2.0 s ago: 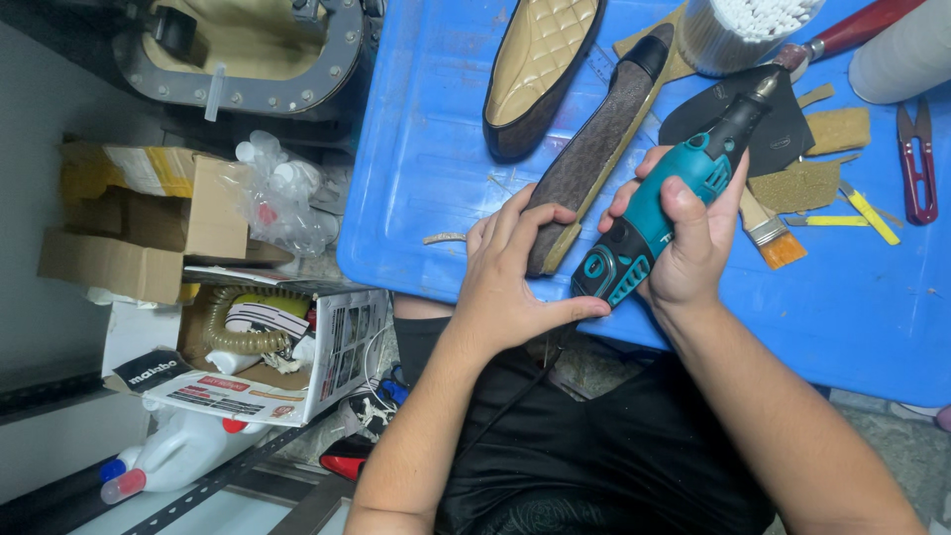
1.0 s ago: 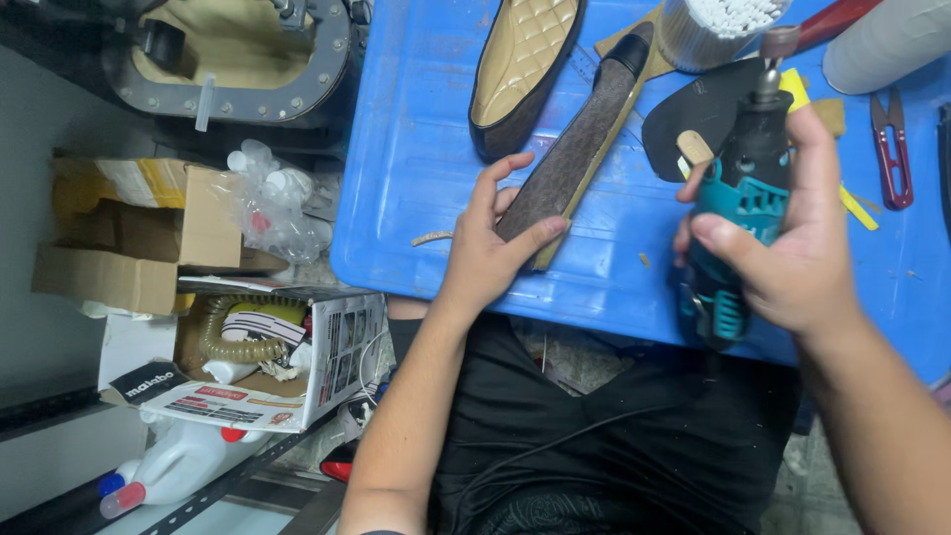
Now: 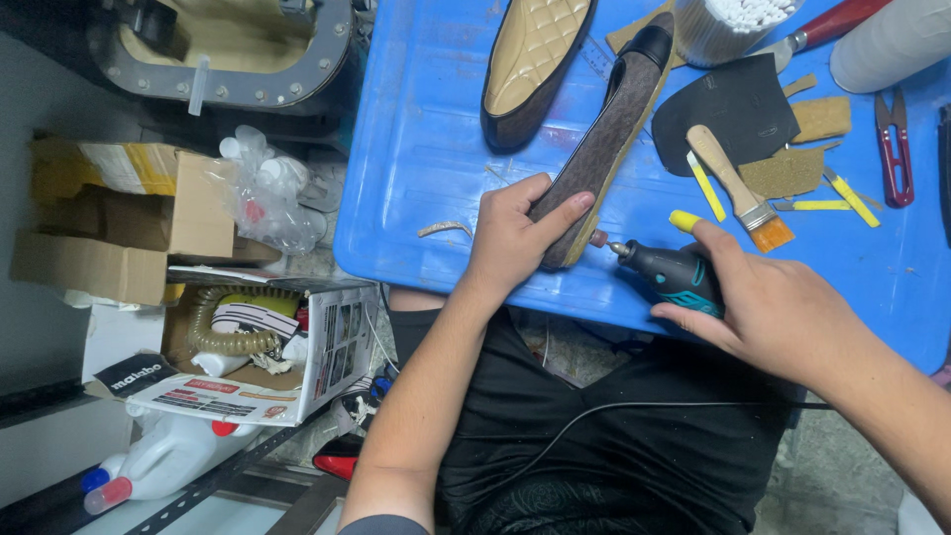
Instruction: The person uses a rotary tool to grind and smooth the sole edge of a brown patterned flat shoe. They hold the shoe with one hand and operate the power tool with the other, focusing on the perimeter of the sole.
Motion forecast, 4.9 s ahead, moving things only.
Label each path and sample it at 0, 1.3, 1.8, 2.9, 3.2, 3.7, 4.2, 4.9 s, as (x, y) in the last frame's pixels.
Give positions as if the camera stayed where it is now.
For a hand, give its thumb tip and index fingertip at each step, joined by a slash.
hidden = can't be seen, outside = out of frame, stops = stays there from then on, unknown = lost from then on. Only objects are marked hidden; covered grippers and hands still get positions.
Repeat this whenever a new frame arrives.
teal and black rotary tool: (692, 282) (679, 288) (677, 288) (667, 297) (667, 298) (672, 288) (669, 290) (676, 283)
right hand: (654, 313)/(689, 216) (645, 319)/(669, 220) (643, 323)/(670, 219) (642, 326)/(667, 222) (641, 327)/(665, 225) (645, 321)/(671, 222) (649, 325)/(674, 224) (648, 319)/(681, 208)

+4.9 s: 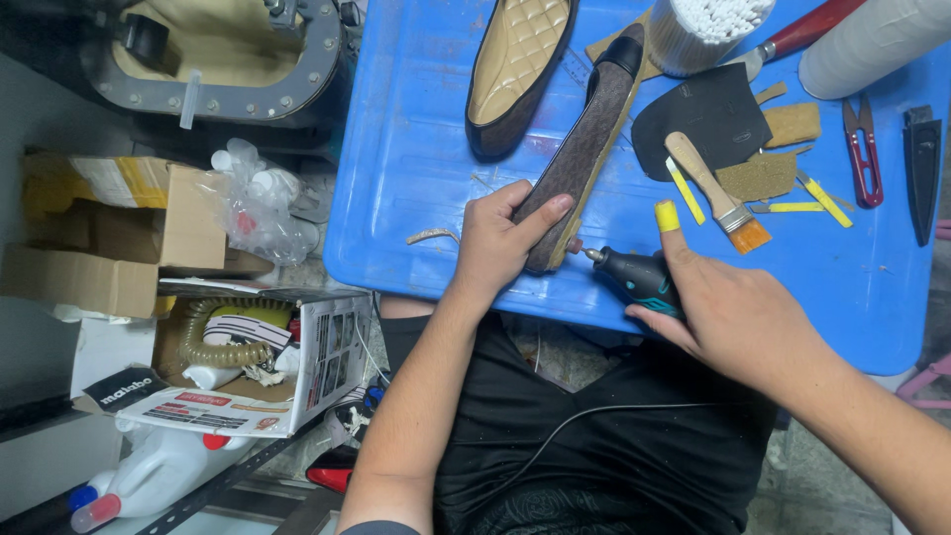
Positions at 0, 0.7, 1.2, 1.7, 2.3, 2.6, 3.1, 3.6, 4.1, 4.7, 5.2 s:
teal and black rotary tool: (663, 284) (650, 298) (652, 291) (665, 278) (652, 293) (647, 299) (652, 289) (667, 275) (658, 281) (654, 286) (649, 292)
right hand: (637, 319)/(665, 211) (630, 328)/(648, 226) (631, 326)/(652, 227) (639, 312)/(673, 206) (631, 325)/(651, 218) (629, 329)/(644, 226) (632, 325)/(652, 226) (641, 310)/(678, 208) (638, 319)/(659, 216) stops

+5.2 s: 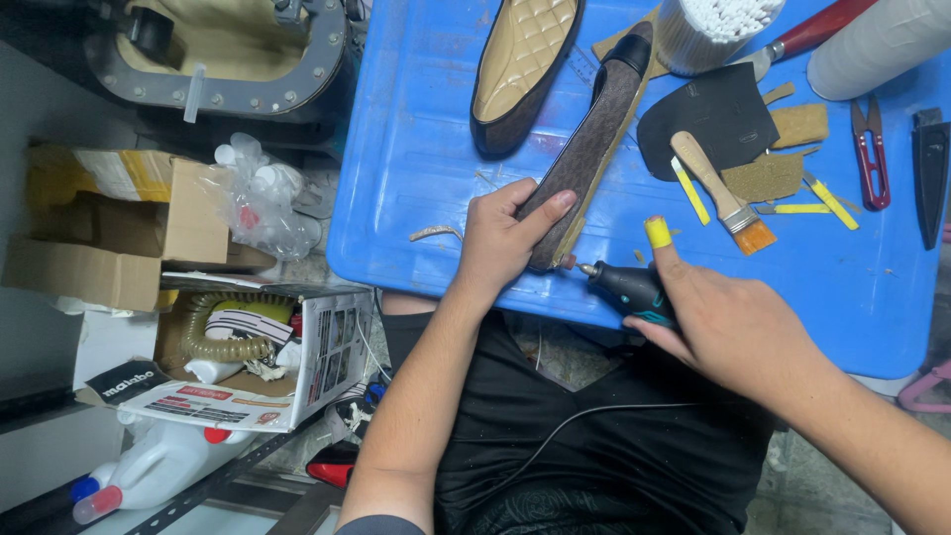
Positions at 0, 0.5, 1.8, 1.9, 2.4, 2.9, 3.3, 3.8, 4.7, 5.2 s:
teal and black rotary tool: (654, 294) (674, 268) (657, 290) (662, 282) (651, 300) (686, 267) (675, 270) (669, 273) (737, 276) (756, 280)
left hand: (569, 199)/(568, 215) (569, 199)/(568, 211) (571, 200)/(571, 213) (571, 200)/(571, 213) (569, 200)/(566, 217) (568, 198)/(560, 198) (570, 200)/(571, 192) (571, 201)/(575, 193) (558, 256)/(568, 177) (578, 264)/(577, 200)
right hand: (635, 324)/(660, 223) (646, 303)/(690, 191) (639, 320)/(663, 210) (642, 318)/(666, 217) (638, 332)/(651, 227) (661, 303)/(711, 193) (649, 302)/(690, 190) (646, 309)/(678, 209) (703, 308)/(773, 191) (719, 310)/(806, 186)

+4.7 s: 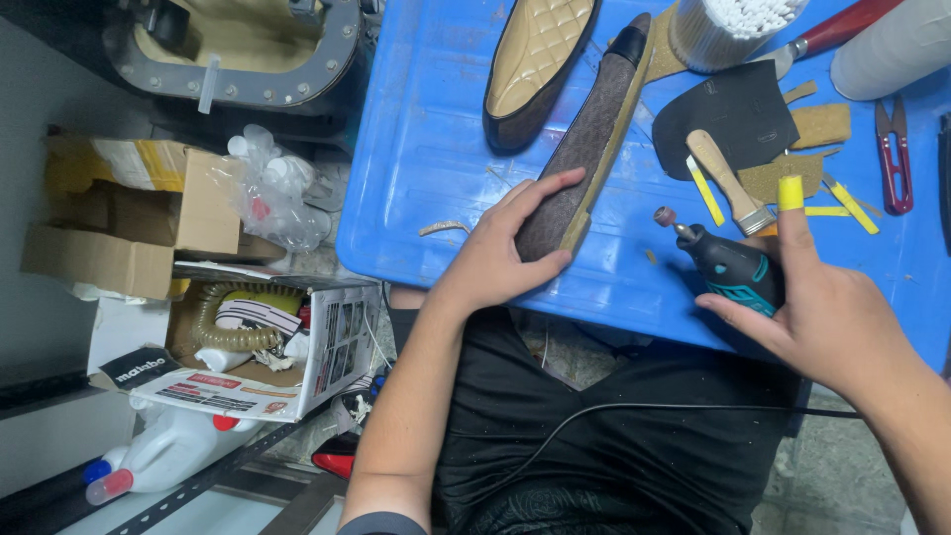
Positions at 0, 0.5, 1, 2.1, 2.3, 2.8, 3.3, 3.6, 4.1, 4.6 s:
brown patterned flat shoe: (588, 143) (601, 151) (525, 257) (498, 351) (491, 348) (469, 345) stops
teal and black rotary tool: (746, 278) (766, 283) (770, 299) (649, 343) (633, 344) (597, 346) (592, 350) (589, 354) stops
left hand: (561, 255)/(573, 174) (582, 263)/(582, 199) (562, 342)/(525, 245) (531, 396)/(499, 350) (521, 381)/(491, 344) (486, 375)/(461, 341) stops
right hand: (710, 310)/(786, 191) (726, 313)/(820, 186) (731, 335)/(829, 185) (631, 384)/(626, 259) (615, 382)/(606, 260) (578, 385)/(573, 261) (571, 387)/(563, 265) (570, 392)/(560, 269) stops

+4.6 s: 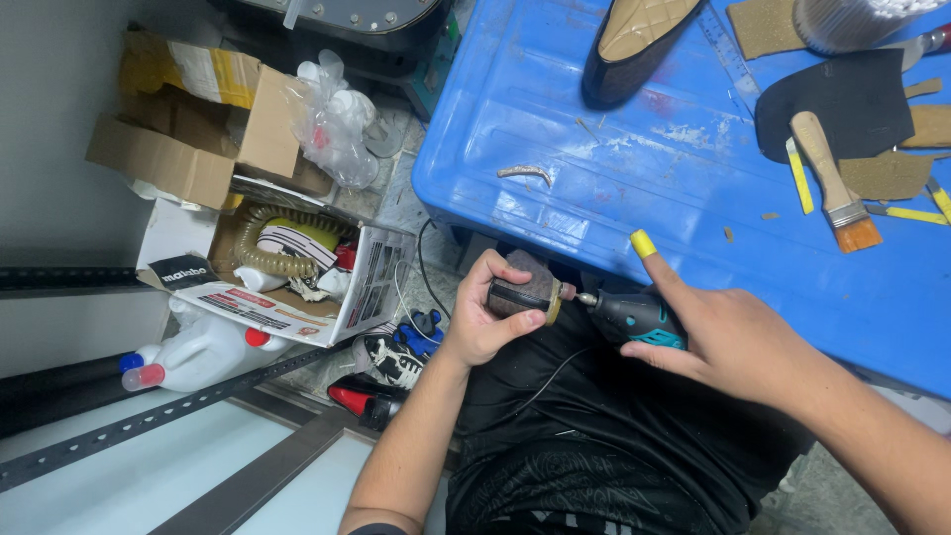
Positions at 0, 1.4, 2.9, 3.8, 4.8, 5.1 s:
brown patterned flat shoe: (525, 291) (527, 291) (523, 290) (550, 267) stops
teal and black rotary tool: (649, 321) (650, 318) (661, 314) (721, 279) (701, 284) (701, 286)
left hand: (538, 315)/(519, 281) (539, 316)/(522, 282) (537, 308)/(519, 275) (569, 259)/(552, 225) (573, 266)/(554, 236) (574, 266)/(555, 235)
right hand: (625, 356)/(637, 233) (626, 354)/(637, 234) (634, 347)/(655, 227) (689, 315)/(720, 181) (665, 325)/(695, 186) (666, 327)/(695, 188)

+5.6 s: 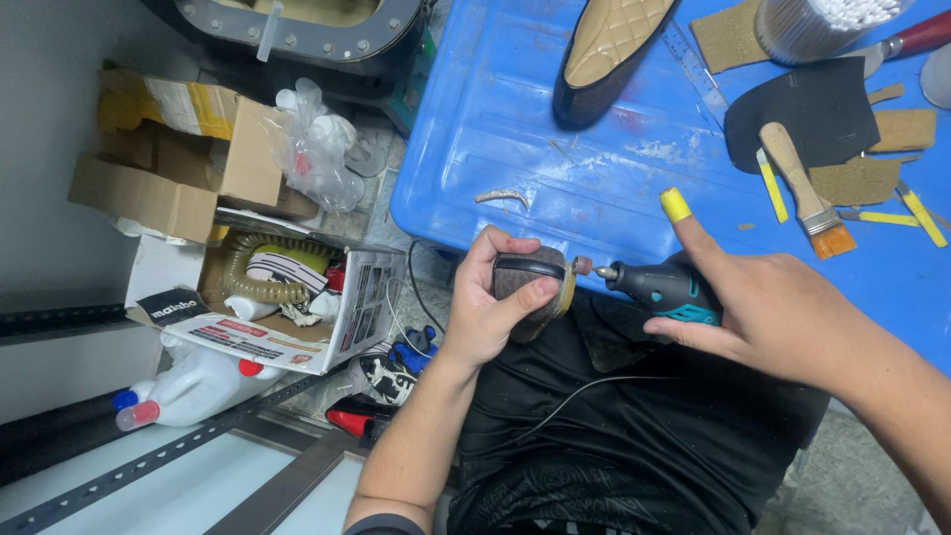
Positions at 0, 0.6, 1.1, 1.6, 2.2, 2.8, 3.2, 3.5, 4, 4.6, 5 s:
teal and black rotary tool: (682, 294) (681, 297) (680, 304) (680, 306) (678, 311) (690, 297) (682, 308) (678, 313) (677, 311) (673, 316) (677, 319)
right hand: (650, 337)/(669, 198) (650, 339)/(670, 200) (647, 341)/(664, 203) (647, 345)/(667, 208) (646, 348)/(661, 212) (658, 341)/(680, 201) (653, 347)/(667, 210) (649, 351)/(661, 213) (648, 352)/(661, 214) (649, 356)/(658, 218) (656, 358)/(669, 222)

